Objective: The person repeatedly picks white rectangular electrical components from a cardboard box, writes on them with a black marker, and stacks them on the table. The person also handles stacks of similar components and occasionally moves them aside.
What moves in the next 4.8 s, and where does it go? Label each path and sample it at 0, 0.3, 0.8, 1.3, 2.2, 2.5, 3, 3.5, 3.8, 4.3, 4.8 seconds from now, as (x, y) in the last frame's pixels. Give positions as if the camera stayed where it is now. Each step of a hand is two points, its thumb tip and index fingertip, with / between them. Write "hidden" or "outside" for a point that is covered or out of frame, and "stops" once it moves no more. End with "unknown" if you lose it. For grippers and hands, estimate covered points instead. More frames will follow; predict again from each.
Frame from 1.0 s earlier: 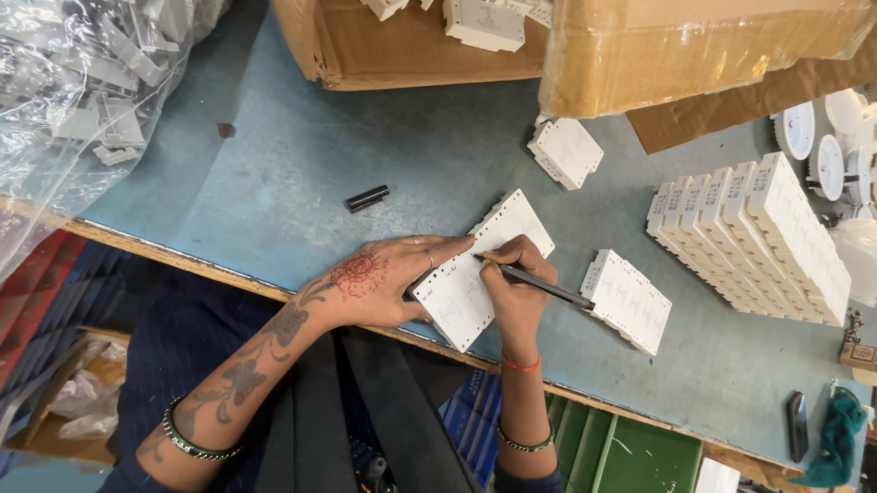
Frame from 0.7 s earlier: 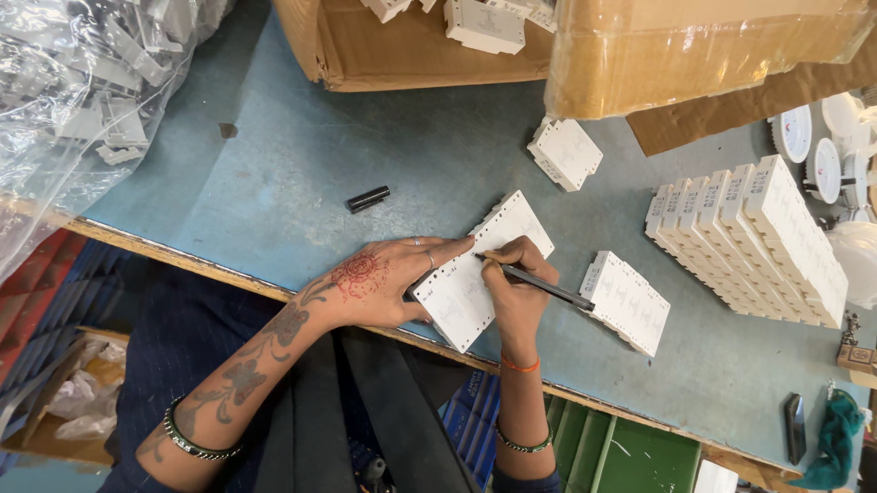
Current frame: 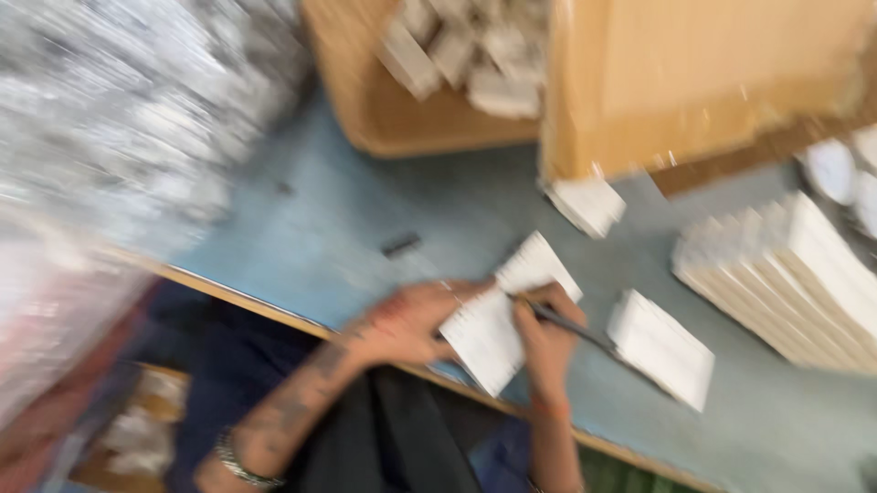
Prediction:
black marker: (563, 322) (556, 307) (552, 317) (556, 320) (576, 313) (572, 295) stops
left hand: (470, 351)/(492, 278) (458, 347)/(493, 273) (452, 351)/(489, 280) (453, 357)/(492, 278) (459, 320)/(493, 258) (490, 292)/(519, 258) (486, 291)/(513, 233) (485, 290)/(512, 233) (485, 290)/(509, 231) (485, 284)/(506, 235) (486, 283)/(505, 235)
right hand: (520, 306)/(522, 303) (515, 288)/(518, 286) (510, 297)/(512, 297) (514, 297)/(513, 298) (536, 291)/(533, 290) (530, 280)/(527, 277) (521, 282)/(522, 282) (525, 281)/(523, 280) (528, 281)/(526, 279) stops

